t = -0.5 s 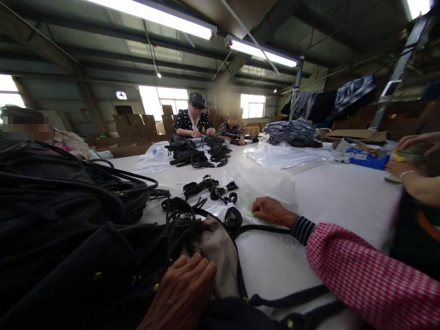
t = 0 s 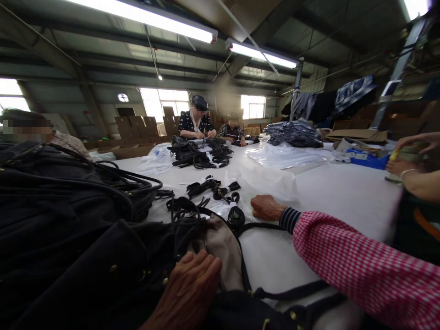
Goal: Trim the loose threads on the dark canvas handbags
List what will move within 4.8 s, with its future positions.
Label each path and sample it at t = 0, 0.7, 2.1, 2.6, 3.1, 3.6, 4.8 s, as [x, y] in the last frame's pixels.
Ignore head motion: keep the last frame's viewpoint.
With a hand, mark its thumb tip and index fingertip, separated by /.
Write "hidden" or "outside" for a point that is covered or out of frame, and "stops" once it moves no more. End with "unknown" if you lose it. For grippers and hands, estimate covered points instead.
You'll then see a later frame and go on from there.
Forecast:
dark canvas handbag with beige lining and brass buckles: [227, 298] [231, 305] [227, 325] [224, 312] [225, 304] [214, 288] [212, 254]
coiled black shoulder strap: [236, 217] [236, 217] [236, 217] [236, 217] [236, 217] [235, 208] [220, 233]
left hand: [211, 271]/[213, 282] [213, 282]/[218, 291] [219, 281]/[222, 286] [212, 265]/[213, 273] [209, 254]/[213, 258] [208, 250]/[209, 252] [209, 249]/[217, 246]
right hand: [256, 211]/[255, 210] [249, 200]/[252, 206] [215, 260]/[222, 259] [214, 251]/[214, 256] [250, 212]/[243, 215] [235, 210]/[231, 208] [230, 242]/[227, 244]

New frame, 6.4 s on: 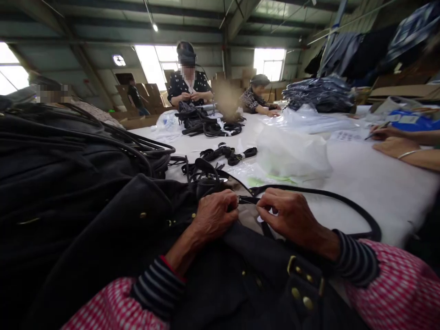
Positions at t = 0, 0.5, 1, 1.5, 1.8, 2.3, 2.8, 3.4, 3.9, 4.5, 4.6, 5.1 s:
dark canvas handbag with beige lining and brass buckles: [244, 270] [246, 271] [245, 270] [240, 263] [241, 260] [240, 261] [239, 260] [238, 260] [238, 261] [246, 249] [240, 233] [236, 259]
coiled black shoulder strap: [247, 201] [242, 199] [296, 237] [301, 243] [301, 234] [297, 230] [297, 230] [297, 231] [303, 233] [303, 233] [305, 230] [307, 244]
left hand: [232, 211]/[234, 213] [233, 210]/[234, 213] [233, 210]/[235, 212] [237, 209]/[236, 214] [232, 212]/[235, 212] [232, 210]/[235, 211] [232, 212]/[236, 212] [231, 212]/[235, 210] [230, 207]/[232, 209] [233, 204]/[229, 214] [230, 203]/[228, 214] [224, 204]/[224, 208]
right hand: [262, 205]/[264, 214] [248, 204]/[245, 201] [246, 206]/[242, 193] [256, 217]/[240, 218] [254, 203]/[234, 194] [245, 195]/[251, 195] [254, 185]/[242, 179] [239, 197]/[235, 195] [252, 189]/[254, 191] [250, 191]/[253, 196] [254, 185]/[261, 192] [263, 213]/[283, 220]

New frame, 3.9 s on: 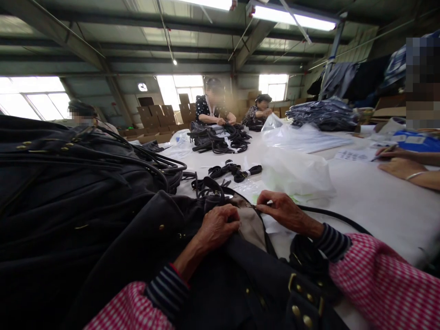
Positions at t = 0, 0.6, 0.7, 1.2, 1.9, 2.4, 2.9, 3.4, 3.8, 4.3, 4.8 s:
dark canvas handbag with beige lining and brass buckles: [244, 280] [251, 268] [246, 251] [242, 278] [242, 283] [242, 286] [242, 283] [242, 282] [241, 281] [240, 267] [241, 252]
coiled black shoulder strap: [305, 252] [305, 252] [308, 251] [310, 265] [309, 271] [311, 270] [310, 270] [311, 269] [308, 268] [297, 256] [296, 254]
left hand: [237, 224]/[238, 226] [239, 221]/[236, 231] [237, 220]/[235, 231] [231, 221]/[231, 225] [230, 222]/[232, 226] [231, 222]/[232, 226] [230, 223]/[232, 225] [230, 223]/[232, 226] [230, 223]/[233, 225] [227, 227]/[238, 226] [225, 223]/[230, 225]
right hand: [258, 207]/[259, 210] [255, 209]/[258, 214] [259, 204]/[265, 210] [267, 231]/[287, 240] [265, 238]/[282, 243] [268, 237]/[285, 242] [266, 236]/[283, 240] [266, 237]/[283, 239] [266, 236]/[280, 239] [256, 231]/[261, 236] [252, 228]/[256, 229]

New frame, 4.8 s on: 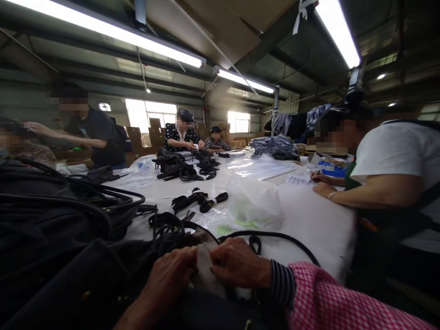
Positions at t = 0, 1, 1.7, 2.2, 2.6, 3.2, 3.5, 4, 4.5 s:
dark canvas handbag with beige lining and brass buckles: [203, 307] outside outside outside outside outside outside outside outside
coiled black shoulder strap: [258, 293] [264, 292] [270, 294] [268, 300] [268, 305] [268, 306] [269, 305] [269, 296] [271, 293]
left hand: [186, 270]/[192, 272] [193, 269]/[199, 263] [199, 273]/[200, 273] [193, 268]/[193, 272] [191, 270]/[193, 271] [192, 270]/[192, 272] [194, 271]/[192, 272] [198, 273]/[204, 266] [201, 259]/[209, 248]
right hand: [215, 270]/[219, 271] [218, 268]/[224, 274] [227, 258]/[230, 264] [228, 267]/[237, 276] [232, 273]/[240, 281] [229, 273]/[238, 281] [225, 272]/[233, 279] [229, 262]/[222, 269] [232, 251]/[229, 257]

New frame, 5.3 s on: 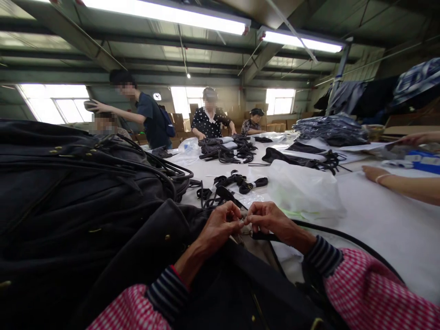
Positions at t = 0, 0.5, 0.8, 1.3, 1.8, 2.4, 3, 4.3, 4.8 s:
dark canvas handbag with beige lining and brass buckles: [244, 289] [244, 288] [245, 287] [244, 288] [244, 288] [249, 287] [271, 313] [248, 268] [247, 245]
coiled black shoulder strap: [311, 273] [266, 237] [263, 236] [260, 239] [260, 239] [262, 240] [322, 276] hidden hidden
left hand: [248, 224]/[241, 218] [246, 224]/[238, 216] [246, 222]/[246, 225] [247, 219]/[244, 223] [245, 219]/[243, 223] [245, 220]/[242, 226] [258, 296]/[277, 284] [244, 202]/[249, 202] [242, 192]/[236, 193]
right hand: [246, 220]/[247, 221] [244, 219]/[245, 220] [244, 220]/[247, 222] [248, 213]/[251, 220] [247, 216]/[250, 220] [245, 219]/[249, 224] [328, 262]/[302, 252] [262, 247]/[258, 250] [255, 219]/[253, 220]

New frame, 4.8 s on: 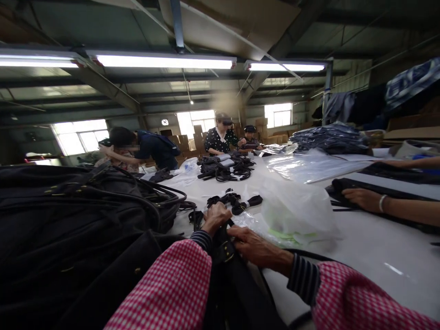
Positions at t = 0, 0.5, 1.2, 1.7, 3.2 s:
dark canvas handbag with beige lining and brass buckles: [234, 280] [234, 267] [230, 282] [240, 308] outside
left hand: [232, 214]/[226, 216] [226, 201]/[225, 213] [211, 204]/[214, 213] unknown
right hand: [239, 248]/[237, 249] [226, 214]/[223, 212] [247, 244]/[243, 241] [285, 284]/[274, 280] outside

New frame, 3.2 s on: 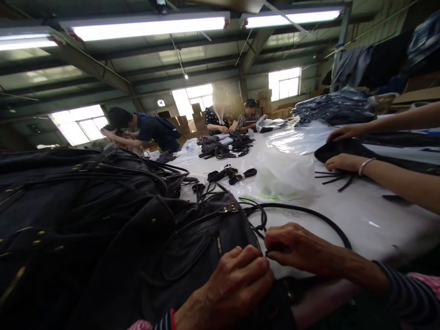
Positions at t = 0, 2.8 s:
dark canvas handbag with beige lining and brass buckles: [213, 257] outside
right hand: [271, 255]/[279, 258] [81, 202]/[84, 197]

